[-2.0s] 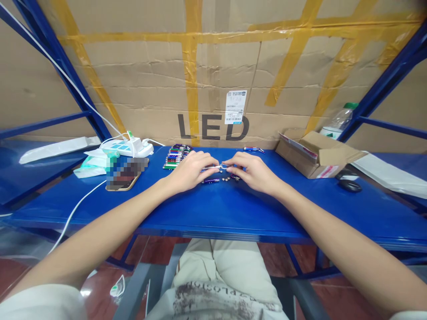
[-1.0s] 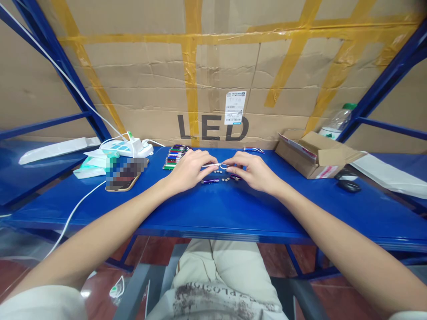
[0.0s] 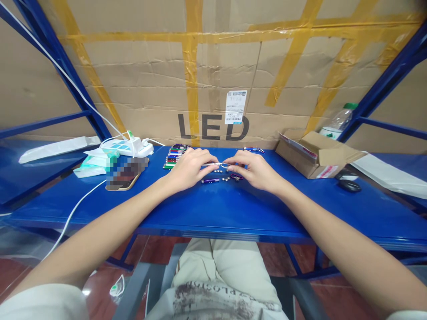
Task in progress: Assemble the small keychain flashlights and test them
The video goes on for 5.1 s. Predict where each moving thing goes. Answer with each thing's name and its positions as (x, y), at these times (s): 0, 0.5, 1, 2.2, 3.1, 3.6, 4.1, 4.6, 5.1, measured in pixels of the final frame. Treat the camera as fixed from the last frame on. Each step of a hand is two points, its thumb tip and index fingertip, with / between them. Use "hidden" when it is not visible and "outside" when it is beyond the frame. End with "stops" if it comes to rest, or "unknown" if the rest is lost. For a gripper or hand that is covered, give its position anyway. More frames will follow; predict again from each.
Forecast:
silver keychain flashlight: (218, 164) (218, 166) (219, 190) (222, 197) stops
left hand: (219, 166)/(217, 165) (218, 168)/(217, 167) (216, 191)/(216, 191) (221, 201)/(216, 198) (213, 182)/(212, 180) stops
right hand: (229, 167)/(222, 165) (228, 168)/(222, 166) (230, 195)/(231, 194) (227, 176)/(223, 176) (225, 181)/(223, 184) (225, 182)/(226, 183) (223, 181)/(225, 184) (224, 183)/(225, 186) (225, 185)/(227, 187)

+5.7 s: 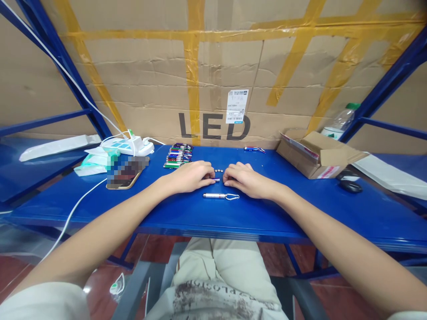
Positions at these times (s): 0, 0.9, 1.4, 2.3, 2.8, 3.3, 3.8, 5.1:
right hand: (224, 181)/(227, 184) (226, 176)/(226, 181) (229, 180)/(226, 180) (229, 178)/(226, 181) (227, 177)/(226, 183) (228, 180)/(227, 184) (229, 184)/(232, 187) (234, 176)/(230, 178)

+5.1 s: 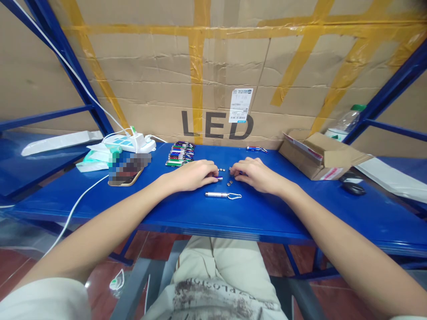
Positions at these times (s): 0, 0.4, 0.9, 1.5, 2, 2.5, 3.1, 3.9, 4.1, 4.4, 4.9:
small silver button battery: hidden hidden hidden hidden hidden hidden (258, 175) (253, 180) (251, 184) (249, 186) (235, 182)
right hand: (236, 176)/(232, 177) (235, 178)/(233, 179) (233, 176)/(232, 182) (234, 181)/(236, 182) (236, 183)/(239, 185) (246, 179)/(245, 180) (253, 166)/(251, 168) (252, 182)/(256, 182) (251, 187)/(254, 185) (251, 188)/(253, 188) (235, 181)/(238, 186)

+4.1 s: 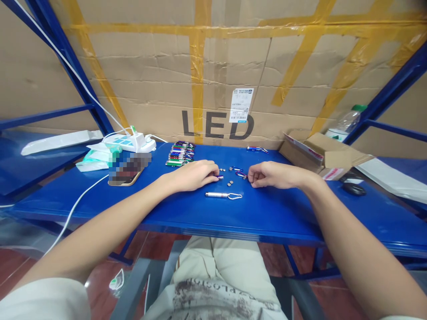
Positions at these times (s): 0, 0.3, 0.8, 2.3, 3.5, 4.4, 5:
purple flashlight body: (219, 178) (219, 178) (219, 177) (219, 173) (224, 174) (224, 174) (223, 170)
small silver button battery: (252, 184) (249, 186) (236, 182) (229, 184) (227, 170) (227, 170) hidden
left hand: (218, 178)/(217, 178) (219, 178)/(217, 177) (218, 178)/(217, 177) (224, 176)/(220, 170) (227, 179)/(226, 176) (227, 180)/(226, 176) (223, 173)/(223, 170)
right hand: (252, 187)/(254, 186) (251, 188)/(253, 188) (236, 181)/(238, 186) (231, 186)/(225, 179) (230, 172)/(234, 163) (227, 175)/(232, 162) (237, 185)/(231, 176)

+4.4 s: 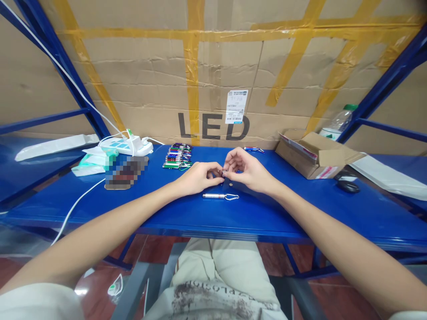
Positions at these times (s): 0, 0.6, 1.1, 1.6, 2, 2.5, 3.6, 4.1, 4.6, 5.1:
small silver button battery: (229, 181) (229, 181) (229, 181) (229, 181) (229, 181) (229, 181) hidden (230, 176) (227, 171) (223, 172)
small silver button battery: (231, 185) (231, 184) (228, 174) (225, 171) (225, 172) hidden hidden hidden hidden hidden
right hand: (223, 176)/(228, 163) (233, 186)/(228, 177) (231, 179)/(227, 168) (226, 175)/(226, 160) (225, 174)/(225, 159) (229, 166)/(230, 156) (228, 172)/(220, 167) (235, 178)/(230, 175) (231, 173)/(226, 165) (226, 173)/(221, 157)

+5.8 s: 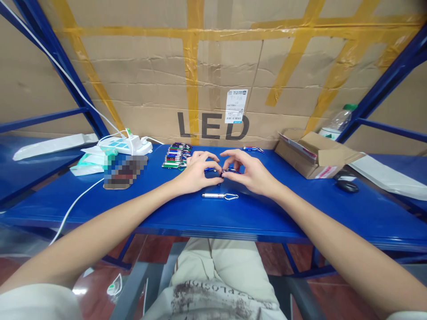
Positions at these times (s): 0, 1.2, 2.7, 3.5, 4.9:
purple flashlight end cap with clip: hidden (239, 174) (229, 168) (226, 168) (226, 165)
left hand: (222, 181)/(220, 176) (221, 176)/(218, 172) (218, 172)/(219, 168) (220, 172)/(221, 169) (219, 166)/(221, 165)
right hand: (225, 173)/(220, 158) (245, 179)/(241, 175) (230, 167)/(231, 168) stops

